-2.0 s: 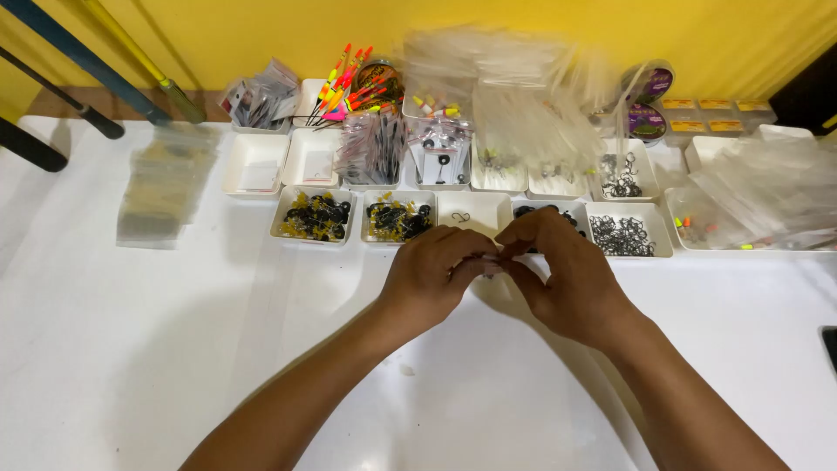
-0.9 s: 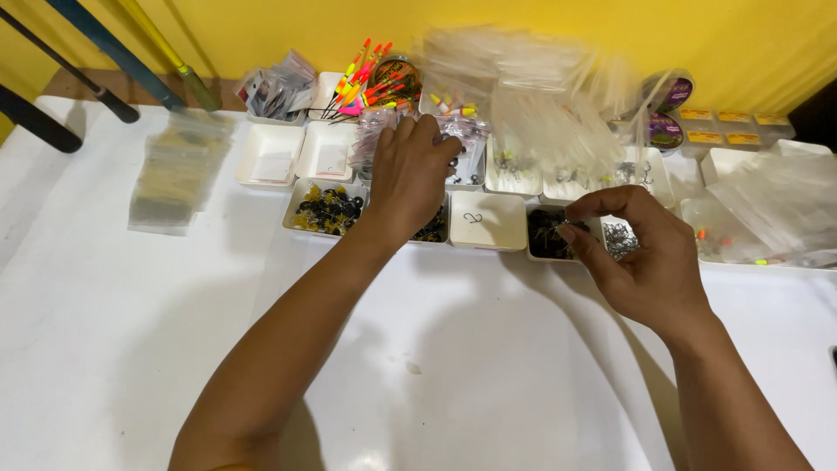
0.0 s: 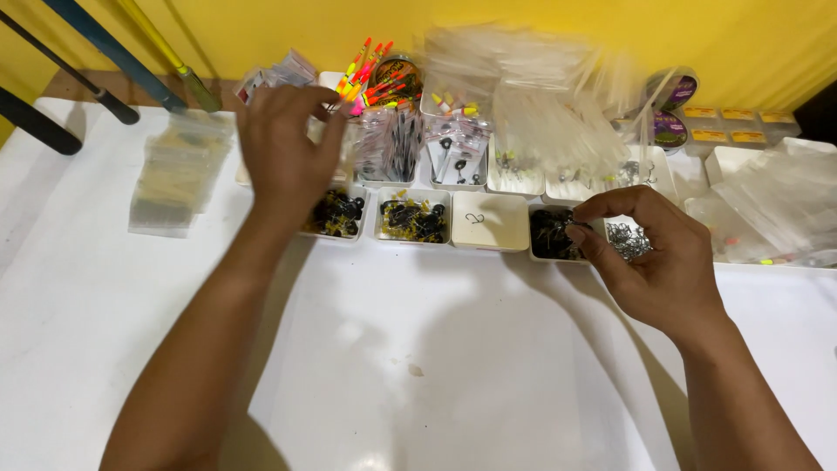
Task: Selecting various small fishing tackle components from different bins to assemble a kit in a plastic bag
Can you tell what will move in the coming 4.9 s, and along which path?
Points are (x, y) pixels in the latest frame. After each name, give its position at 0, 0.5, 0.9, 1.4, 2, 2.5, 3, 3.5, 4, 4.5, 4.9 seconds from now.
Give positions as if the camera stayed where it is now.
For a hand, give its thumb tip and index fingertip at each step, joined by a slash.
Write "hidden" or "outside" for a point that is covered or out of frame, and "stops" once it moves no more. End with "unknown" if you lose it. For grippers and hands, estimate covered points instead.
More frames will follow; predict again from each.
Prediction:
stack of small zip bags with cards: hidden hidden (269, 85) (281, 93) (484, 293) (485, 301) (471, 302) (474, 308) (473, 314) (478, 324) (478, 324)
left hand: (345, 106)/(336, 103) (281, 101)/(276, 82) (255, 110)/(265, 99) (258, 101)/(270, 91) (488, 309)/(479, 318) (499, 347)/(478, 304) (463, 303)/(454, 276) (463, 303)/(458, 274) (451, 298)/(451, 270) (499, 342)/(508, 280) (506, 343)/(514, 287)
right hand: (580, 228)/(586, 218) (575, 230)/(579, 225) (572, 230)/(577, 228) (571, 232)/(576, 228) (571, 232)/(575, 230) (560, 239)/(566, 231) (489, 332)/(486, 305) (502, 320)/(492, 313) (506, 328)/(487, 322) (508, 302)/(508, 308) (493, 309)/(488, 322)

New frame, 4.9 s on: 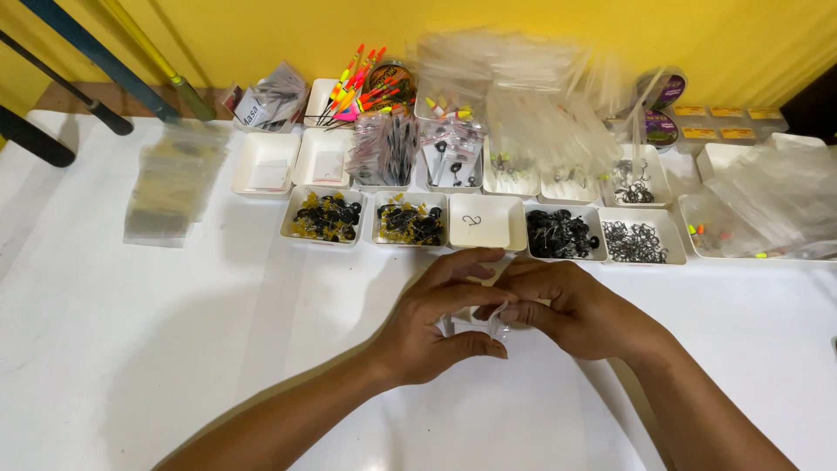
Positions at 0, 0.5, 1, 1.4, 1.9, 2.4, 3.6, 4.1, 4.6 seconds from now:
small clear zip bag with white card: (487, 319) (472, 300) (487, 307) (470, 296) (461, 288) (459, 296) (492, 263) stops
left hand: (509, 347)/(515, 290) (490, 311)/(481, 273) (492, 306)/(494, 284) (481, 304)/(480, 269) (471, 290)/(471, 264) (475, 293)/(470, 268) (510, 264)/(497, 238) stops
right hand: (494, 313)/(489, 326) (492, 314)/(491, 300) (488, 304)/(495, 303) (489, 290)/(492, 293) (495, 291)/(501, 278) (480, 300)/(476, 284) (613, 235)/(602, 224) (560, 248)/(555, 250) (553, 246)/(549, 251)

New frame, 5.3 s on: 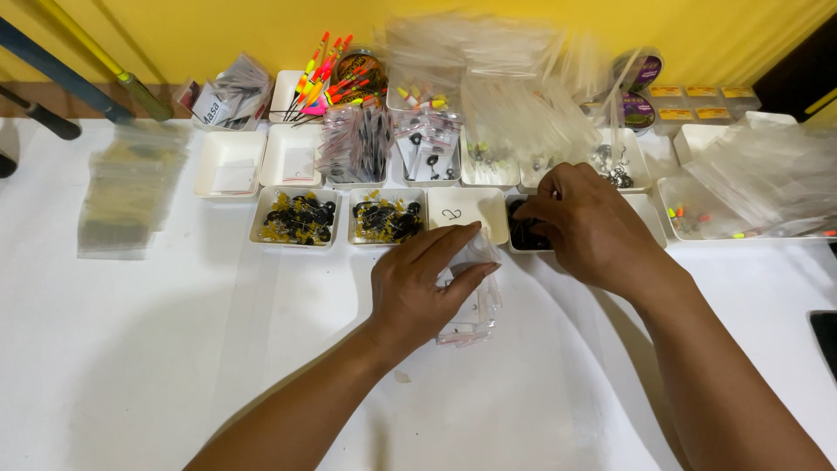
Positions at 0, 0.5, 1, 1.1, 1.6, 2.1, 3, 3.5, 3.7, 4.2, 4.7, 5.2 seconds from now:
black sinker with swivel: hidden hidden hidden hidden (554, 192) (550, 213) (510, 233) (488, 238) (498, 240) (489, 253) (478, 254) (489, 246)
right hand: (536, 223)/(532, 226) (544, 225)/(543, 223) (530, 238)/(522, 233) (530, 236)/(524, 236) (557, 205)/(556, 188) (543, 224)/(553, 212) (517, 231)/(520, 227) (497, 239)/(492, 235) (497, 247)/(505, 235) (498, 243)/(501, 236) (487, 260)/(494, 245) (506, 250)/(502, 246)

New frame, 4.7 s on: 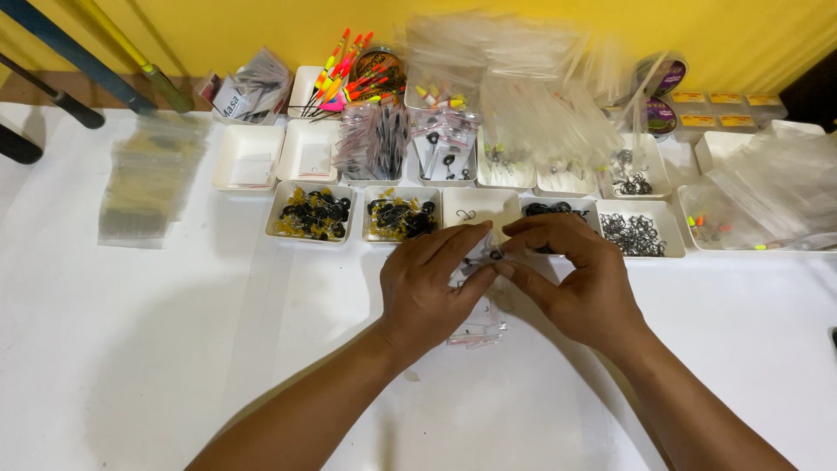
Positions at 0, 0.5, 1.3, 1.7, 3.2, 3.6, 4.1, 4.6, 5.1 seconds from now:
small clear zip bag with white card: (477, 258) (486, 254) (481, 237) (454, 144) (446, 152) stops
small clear zip bag with white card: hidden hidden hidden hidden (488, 311) (475, 294) (485, 277) (492, 274) (474, 304)
black sinker with swivel: (494, 255) (505, 247) (490, 227) (454, 144) (451, 151) stops
left hand: (500, 256)/(490, 227) (504, 266)/(494, 231) (479, 226)/(479, 218) (442, 145)/(452, 138) (493, 341)/(502, 301) (497, 313)/(501, 271) (482, 272)/(494, 236) (472, 263)/(486, 244) (498, 336)/(505, 297)
right hand: (502, 262)/(510, 248) (522, 253)/(518, 248) (556, 238)/(546, 227) (569, 232)/(561, 226) (562, 241)/(557, 230) (555, 248)/(550, 233) (515, 283)/(505, 258) (518, 272)/(514, 269) (494, 300)/(505, 315)

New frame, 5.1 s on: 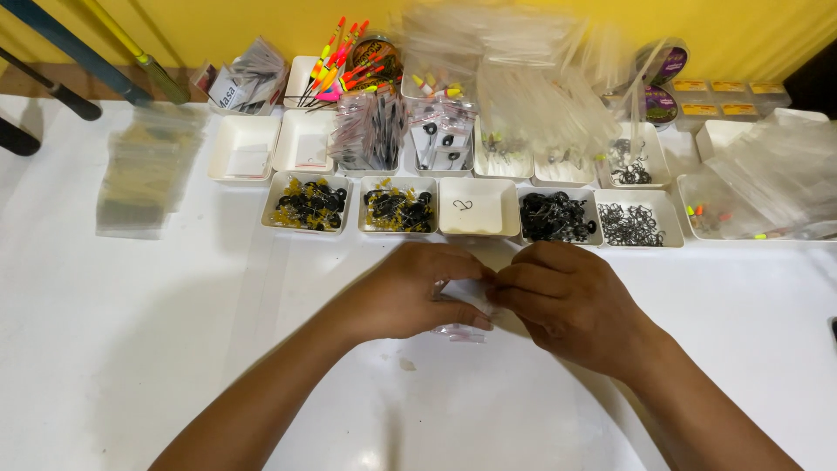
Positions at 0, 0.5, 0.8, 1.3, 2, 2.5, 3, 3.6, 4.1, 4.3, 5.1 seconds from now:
small clear zip bag with white card: (468, 292) (474, 273) (469, 269) (481, 273) (475, 278) (477, 268) (474, 265) (478, 268) (477, 269) (478, 268) (493, 285)
black sinker with swivel: hidden hidden hidden hidden hidden hidden hidden hidden (620, 193) (600, 219) (532, 244)
left hand: (492, 324)/(499, 285) (494, 288)/(493, 251) (490, 276)/(484, 246) (494, 279)/(492, 247) (483, 277)/(482, 251) (487, 273)/(483, 246) (489, 273)/(478, 244) (492, 278)/(480, 248) (492, 279)/(480, 246) (492, 279)/(480, 247) (500, 297)/(502, 266)
right hand: (488, 288)/(499, 302) (523, 259)/(516, 253) (507, 287)/(503, 271) (491, 281)/(484, 271) (486, 286)/(478, 274) (498, 278)/(488, 263) (606, 210)/(589, 202) (615, 204)/(615, 203) (630, 190)/(636, 201) (628, 218)/(607, 215) (540, 237)/(546, 253)

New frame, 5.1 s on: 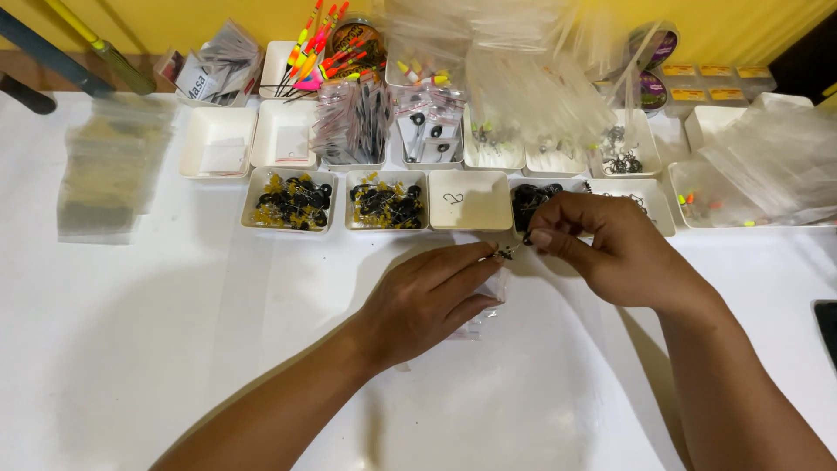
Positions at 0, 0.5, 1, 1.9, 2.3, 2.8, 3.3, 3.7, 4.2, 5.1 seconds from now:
small clear zip bag with white card: (489, 284) (486, 280) (485, 276) (452, 253) (455, 257) (460, 263) (477, 271) (462, 257) (473, 269) (434, 115)
black sinker with swivel: (527, 239) (533, 218) (533, 221) (509, 240) (496, 250) (474, 260) (468, 256) (465, 252) hidden hidden
black sinker with swivel: (501, 254) (495, 242) (483, 242) (455, 215) (455, 217) (460, 222) (474, 236) (455, 219) (463, 222) (412, 229)
left hand: (497, 295)/(498, 263) (495, 292)/(501, 254) (494, 288)/(502, 252) (473, 260)/(456, 221) (476, 263)/(462, 225) (474, 267)/(468, 235) (487, 274)/(490, 248) (474, 263)/(467, 231) (473, 271)/(475, 254) (416, 224)/(408, 222)
right hand: (535, 232)/(542, 248) (543, 215)/(539, 219) (546, 220)/(547, 220) (518, 243)/(524, 234) (504, 251)/(508, 244) (489, 262)/(480, 252) (485, 268)/(513, 254) (494, 262)/(506, 250) (484, 269)/(480, 271) (427, 132)/(443, 138)

